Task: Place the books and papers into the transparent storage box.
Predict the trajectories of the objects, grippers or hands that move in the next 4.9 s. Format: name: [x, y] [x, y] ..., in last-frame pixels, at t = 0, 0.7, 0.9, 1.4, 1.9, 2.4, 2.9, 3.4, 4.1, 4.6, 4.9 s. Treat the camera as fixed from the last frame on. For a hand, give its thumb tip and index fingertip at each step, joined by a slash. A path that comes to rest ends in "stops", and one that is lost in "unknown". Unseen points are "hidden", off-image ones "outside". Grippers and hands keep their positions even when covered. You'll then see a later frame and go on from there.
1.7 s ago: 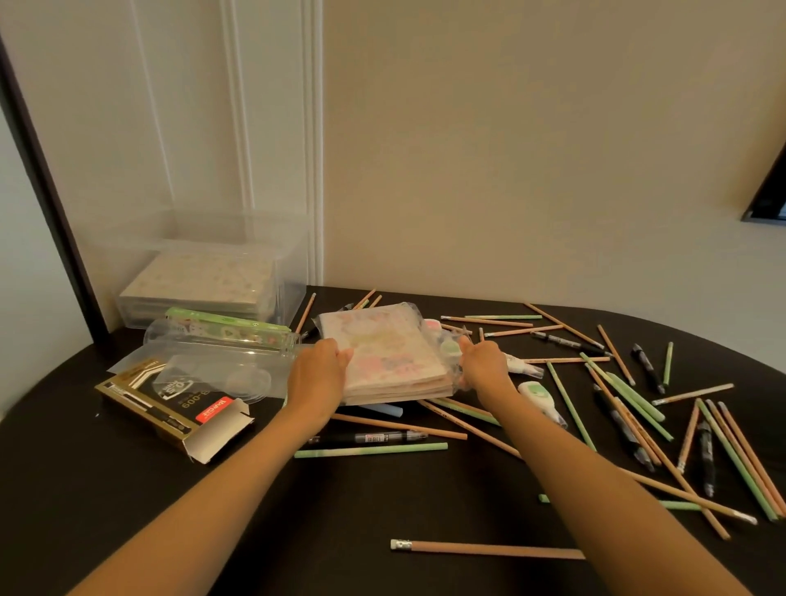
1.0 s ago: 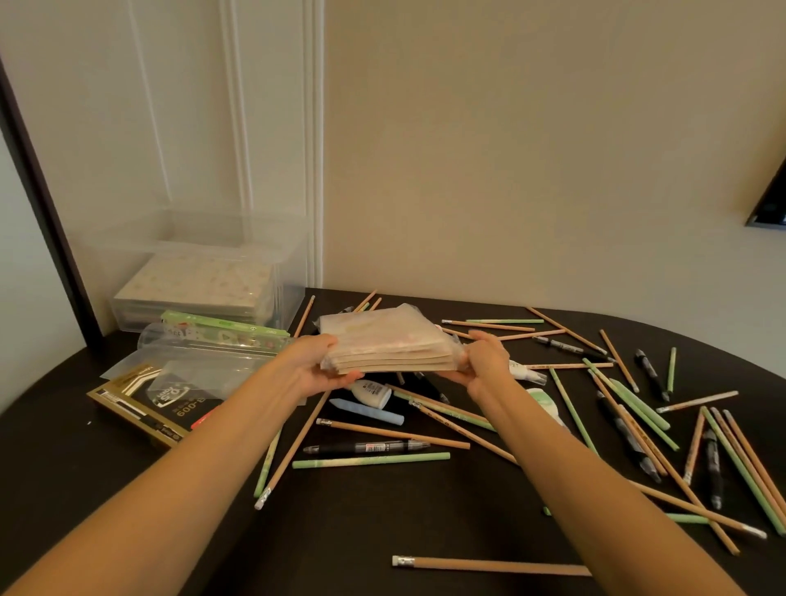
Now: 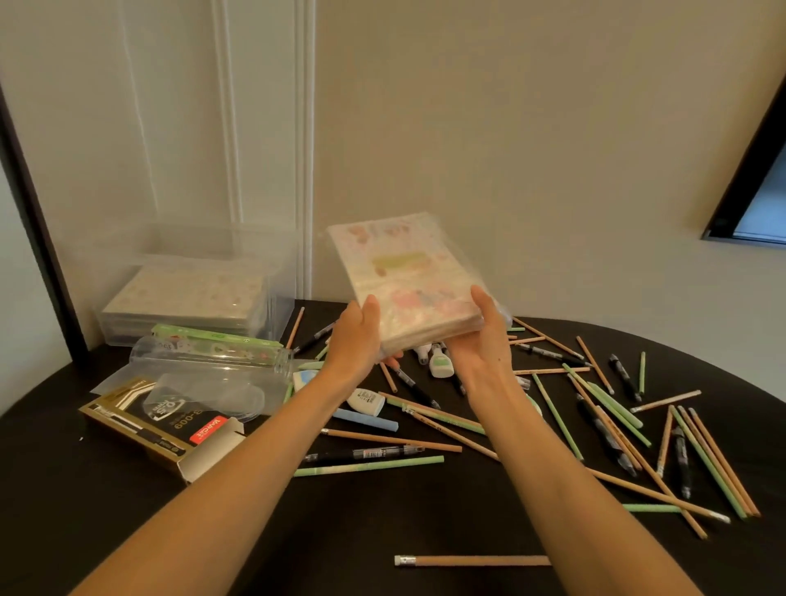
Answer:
plastic-wrapped stack of notebooks: [405, 278] [341, 234] [309, 243] [239, 280] [212, 313] [199, 302] [196, 302] [195, 297] [196, 302] stops
left hand: [371, 294]/[382, 305] [296, 192]/[235, 163] [258, 182]/[226, 145] [195, 212]/[180, 197] [198, 253]/[190, 231] [243, 250]/[231, 225] [255, 267]/[227, 222] [254, 251]/[224, 214] [252, 258]/[224, 218] [260, 285]/[230, 249] [241, 299]/[224, 255]
right hand: [455, 289]/[454, 289] [378, 207]/[383, 206] [337, 191]/[339, 189] [267, 214]/[268, 218] [244, 250]/[235, 254] [231, 237]/[245, 252] [273, 250]/[270, 252] [256, 281]/[247, 283] [261, 285]/[256, 278] [282, 252]/[265, 281] [285, 228]/[278, 260]

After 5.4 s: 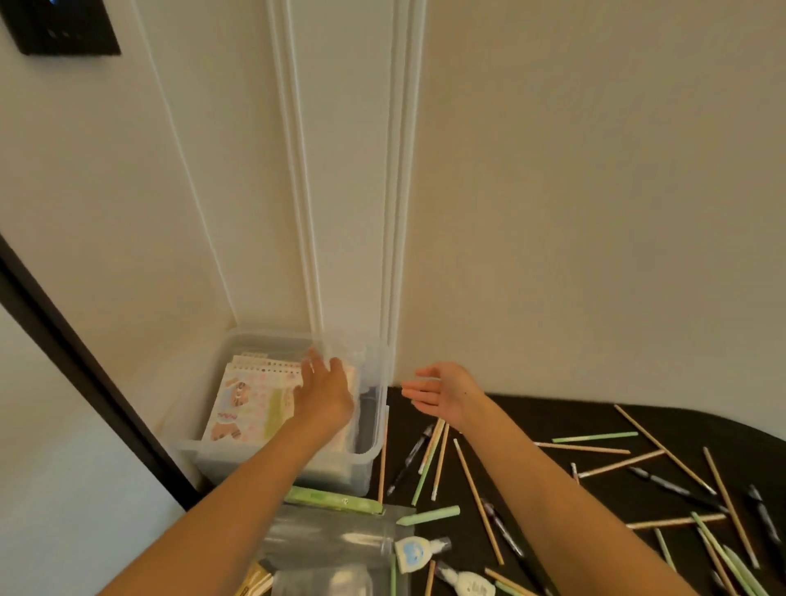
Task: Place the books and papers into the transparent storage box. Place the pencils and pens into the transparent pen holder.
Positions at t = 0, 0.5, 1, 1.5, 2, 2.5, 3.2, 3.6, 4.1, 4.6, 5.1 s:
left hand: [343, 389]/[333, 350] [726, 474]/[738, 476] outside outside outside outside outside outside outside outside outside
right hand: [428, 373]/[412, 376] outside/[768, 519] outside outside outside outside outside outside outside outside outside

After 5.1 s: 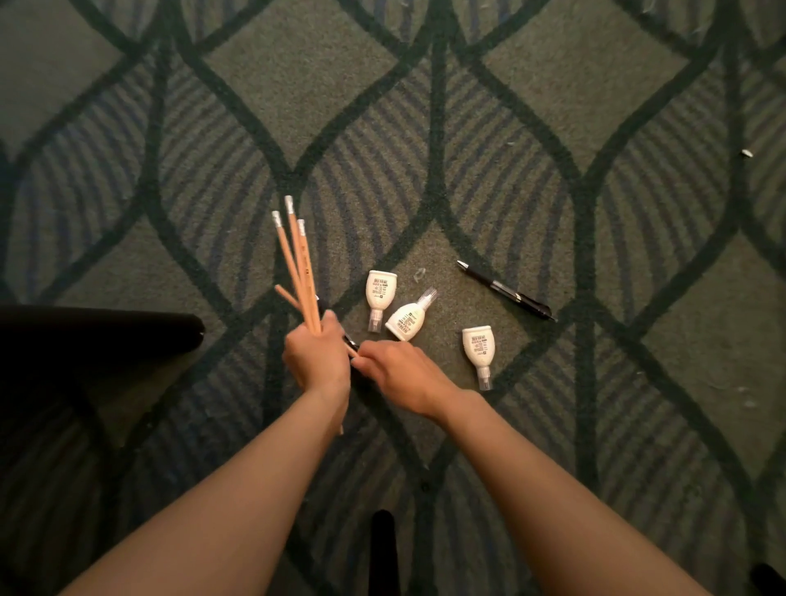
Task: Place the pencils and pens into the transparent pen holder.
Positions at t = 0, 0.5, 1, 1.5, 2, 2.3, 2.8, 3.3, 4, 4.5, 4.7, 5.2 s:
bunch of wooden pencils: [311, 313] [290, 290] [363, 291] [401, 281] [442, 274] [436, 272] hidden hidden hidden hidden hidden hidden
black click pen: [346, 340] [340, 330] [497, 267] [499, 306] [493, 322] [521, 323] outside hidden hidden hidden hidden hidden
black click pen: [506, 290] [506, 290] [491, 285] [489, 312] [483, 324] [511, 326] outside hidden hidden hidden hidden hidden
white correction fluid bottle: [381, 291] [381, 291] [381, 291] [394, 313] [407, 335] [416, 348] [398, 161] hidden hidden hidden hidden hidden
white correction fluid bottle: [408, 320] [408, 320] [408, 320] [408, 320] [455, 285] [449, 276] outside hidden hidden hidden hidden hidden
white correction fluid bottle: [479, 348] [479, 348] [479, 348] [472, 343] [483, 355] [508, 358] [709, 49] hidden hidden hidden hidden hidden
left hand: [323, 307]/[331, 323] [294, 291]/[298, 302] [378, 304]/[361, 299] [402, 282]/[384, 294] [431, 298]/[421, 286] [437, 300]/[424, 289] outside unknown
right hand: [352, 357]/[362, 367] [360, 354]/[371, 332] [502, 297]/[513, 282] [479, 326]/[504, 321] [474, 353]/[496, 342] [500, 360]/[524, 352] [680, 27]/[705, 41] unknown

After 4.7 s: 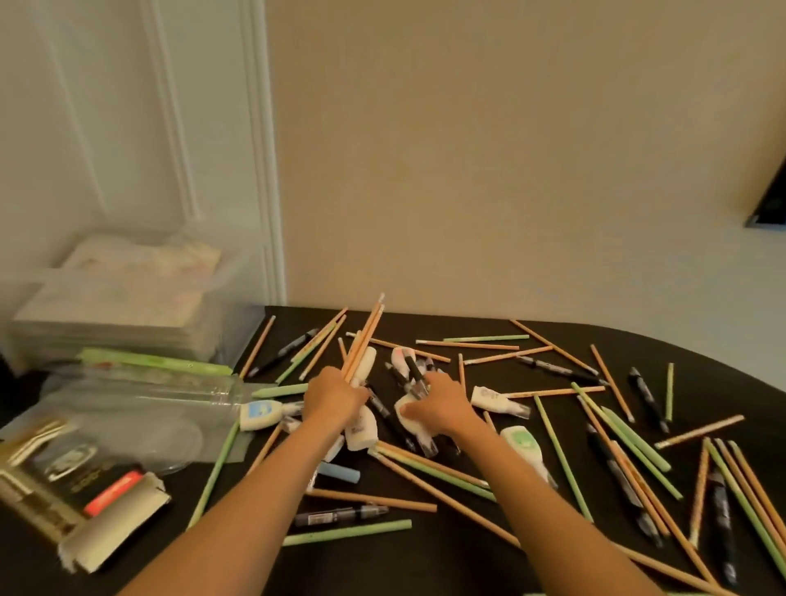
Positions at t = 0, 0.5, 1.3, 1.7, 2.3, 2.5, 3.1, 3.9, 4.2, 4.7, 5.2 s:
clear plastic pen jar: [141, 396] [141, 396] [141, 396] [141, 396] [141, 396] [141, 396] [141, 396] [141, 396] [141, 396] [138, 391] [161, 377]
bunch of wooden pencils: [351, 364] [348, 365] [377, 431] [383, 421] [402, 349] [466, 358] [547, 405] [588, 446] stops
black click pen: [416, 372] [428, 374] hidden hidden [445, 414] stops
black click pen: [403, 380] [422, 379] hidden hidden hidden [434, 418] stops
white correction fluid bottle: [365, 364] [371, 376] [379, 375] stops
left hand: [363, 389]/[344, 382] [355, 370]/[346, 376] [367, 427]/[363, 424] [364, 440]/[348, 433] [312, 385]/[307, 344] [327, 394]/[322, 357] [390, 376]/[370, 334] [399, 391]/[388, 352] [292, 386]/[295, 341] [163, 397]/[187, 371] [218, 387]/[219, 331]
right hand: [400, 402]/[410, 384] [433, 400]/[450, 364] [409, 394]/[398, 402] [427, 387]/[425, 389] [411, 339]/[408, 341] [467, 341]/[463, 349] [537, 385]/[540, 393] [535, 395]/[536, 368] [401, 395]/[395, 378] [213, 398]/[222, 390] [266, 359]/[264, 359]

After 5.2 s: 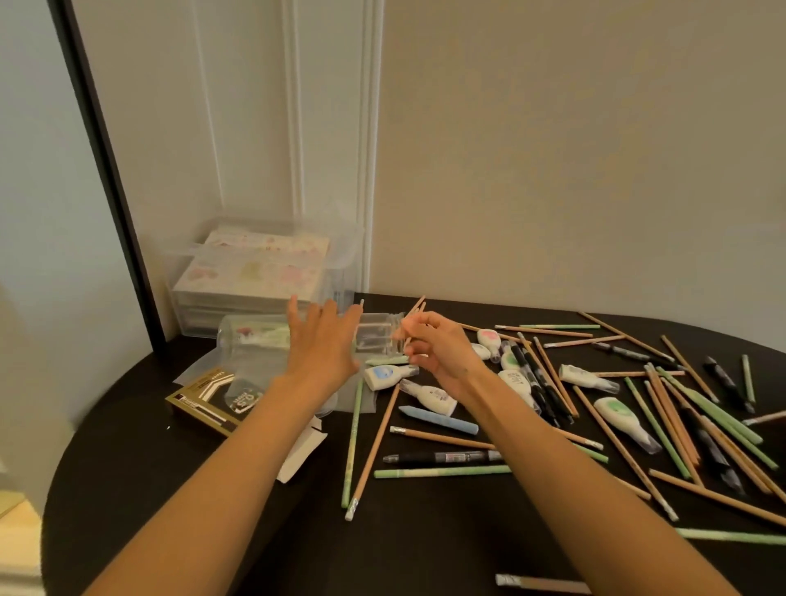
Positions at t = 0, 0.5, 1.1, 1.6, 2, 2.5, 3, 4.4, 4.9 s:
clear plastic pen jar: [312, 338] [304, 371] [320, 365] [418, 381] [406, 388] [392, 391] [396, 395] [420, 400] [421, 401]
wooden pencil with eraser: [375, 450] [372, 451] [488, 335] [536, 370] [411, 405] [378, 418] [383, 421] [404, 424] [405, 425]
wooden pencil with eraser: [448, 440] [448, 440] [448, 440] [448, 440] [448, 440] [448, 434] [546, 381] [373, 400] [373, 401]
wooden pencil with eraser: [602, 473] [602, 473] [602, 473] [602, 473] [602, 473] [602, 473] [602, 473] [546, 445] [563, 415]
left hand: [356, 349]/[355, 302] [364, 360]/[337, 315] [382, 351]/[354, 307] [471, 386]/[466, 331] [461, 386]/[456, 338] [442, 387]/[439, 333] [452, 389]/[443, 336] [479, 397]/[470, 344] [480, 402]/[472, 346]
right hand: [402, 325]/[402, 324] [384, 427]/[373, 422] [481, 331]/[473, 331] [525, 367]/[511, 366] [538, 371]/[515, 366] [515, 453]/[510, 450] [593, 415]/[591, 411] [543, 444]/[544, 438] [560, 422]/[553, 419]

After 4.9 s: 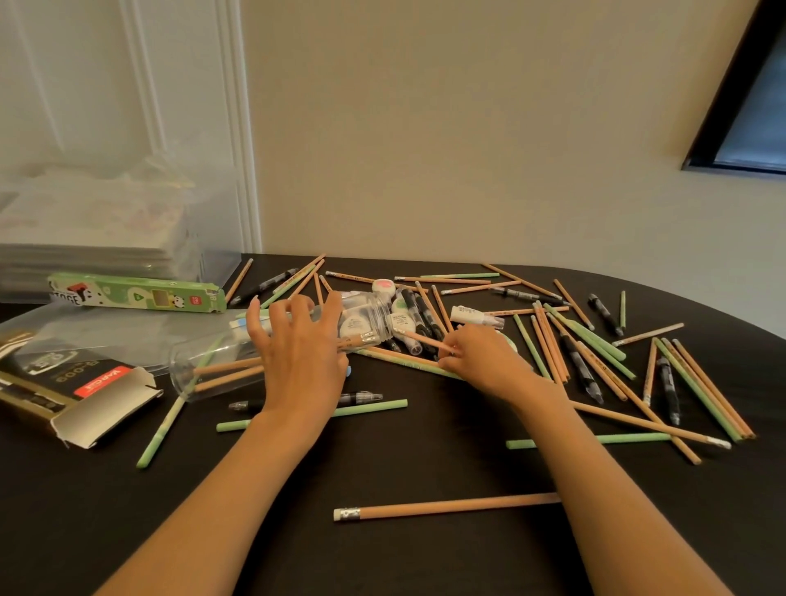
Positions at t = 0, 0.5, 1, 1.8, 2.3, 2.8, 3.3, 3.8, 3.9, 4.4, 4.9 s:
clear plastic pen jar: [280, 343] [276, 342] [275, 341] [296, 338] [317, 339] [317, 343] [341, 343] [332, 342] [322, 343] [296, 343] [278, 351]
wooden pencil with eraser: [260, 370] [259, 369] [258, 369] [278, 363] [294, 362] [295, 365] [314, 363] [305, 365] [295, 367] [275, 367] [257, 384]
wooden pencil with eraser: [258, 362] [255, 362] [255, 362] [272, 357] [287, 355] [287, 358] [306, 357] [298, 356] [287, 359] [270, 357] [256, 365]
wooden pencil with eraser: [432, 343] [442, 330] [486, 319] [503, 310] [522, 293] [496, 301] [512, 311] [467, 305] [451, 308] [280, 362] [259, 382]
wooden pencil with eraser: [411, 359] [426, 353] [478, 287] [485, 296] [543, 297] [513, 300] [534, 308] [482, 308] [466, 310] [284, 366] [260, 393]
left hand: [347, 338]/[333, 277] [342, 339]/[331, 279] [342, 338]/[331, 277] [356, 331]/[348, 274] [374, 332]/[366, 274] [376, 338]/[374, 280] [385, 375]/[389, 309] [381, 365]/[379, 304] [373, 359]/[366, 300] [349, 332]/[345, 277] [342, 343]/[334, 280]
right hand: [437, 355]/[434, 354] [452, 363]/[454, 360] [458, 307]/[452, 327] [456, 290]/[449, 290] [523, 254]/[495, 281] [480, 284]/[471, 318] [518, 282]/[500, 283] [457, 285]/[436, 287] [428, 289]/[410, 299] [446, 287]/[429, 288] [414, 513]/[401, 497]

